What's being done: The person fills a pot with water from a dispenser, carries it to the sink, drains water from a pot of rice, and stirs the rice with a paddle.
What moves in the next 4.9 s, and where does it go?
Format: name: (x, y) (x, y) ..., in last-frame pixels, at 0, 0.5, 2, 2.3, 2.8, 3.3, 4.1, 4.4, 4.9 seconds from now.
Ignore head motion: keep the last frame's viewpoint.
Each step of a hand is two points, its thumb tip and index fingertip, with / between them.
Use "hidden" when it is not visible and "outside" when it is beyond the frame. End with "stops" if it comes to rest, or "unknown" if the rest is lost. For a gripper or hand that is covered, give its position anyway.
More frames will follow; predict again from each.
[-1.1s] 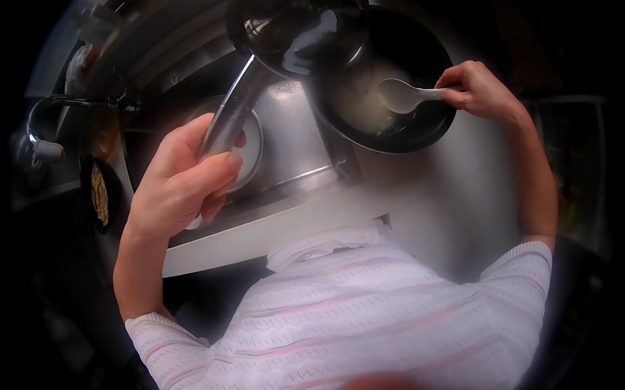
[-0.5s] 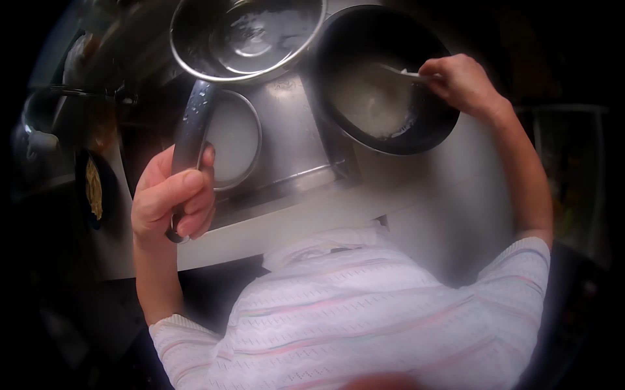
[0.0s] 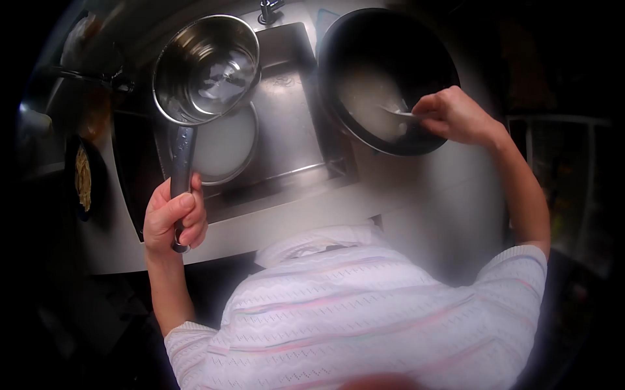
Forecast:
stainless steel saucepan with long handle: (206, 72) (225, 80) (220, 103) (213, 109) (209, 114) (208, 114) (209, 117) (214, 116) (225, 111)
white rice paddle: (400, 114) (399, 70) (401, 100) (384, 117) (399, 56) (379, 112) (385, 95) (385, 111) (413, 77)
left hand: (186, 195)/(198, 183) (203, 204)/(213, 191) (208, 208)/(217, 198) (204, 212)/(213, 201) (204, 216)/(211, 206) (204, 213)/(212, 205) (207, 211)/(214, 205) (208, 213)/(216, 206) (216, 218)/(221, 209)
right hand: (428, 120)/(417, 112) (427, 80)/(420, 72) (436, 111)/(427, 102) (423, 121)/(411, 112) (431, 70)/(424, 62) (417, 117)/(404, 108) (415, 100)/(401, 92) (415, 115)/(404, 106) (440, 87)/(432, 79)

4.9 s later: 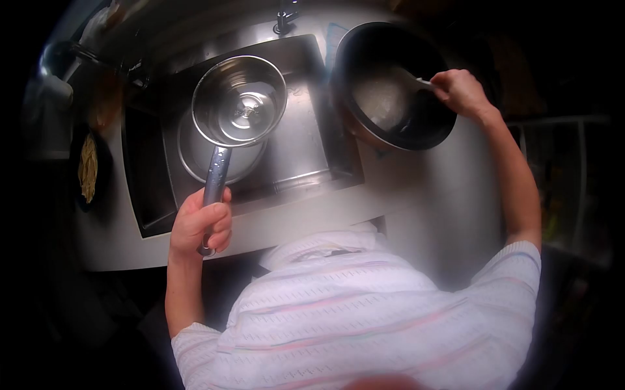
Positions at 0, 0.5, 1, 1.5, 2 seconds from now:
stainless steel saucepan with long handle: (239, 102) (248, 100) (249, 89) (314, 56) (336, 41)
white rice paddle: (414, 82) (389, 132) (401, 126) (403, 120) (390, 132)
left hand: (222, 206)/(228, 197) (220, 206)/(227, 200) (210, 195)/(214, 187) (261, 155)/(255, 145) (272, 133)/(281, 128)
right hand: (439, 90)/(432, 84) (427, 140)/(417, 132) (433, 142)/(429, 132) (437, 137)/(431, 129) (428, 138)/(419, 130)

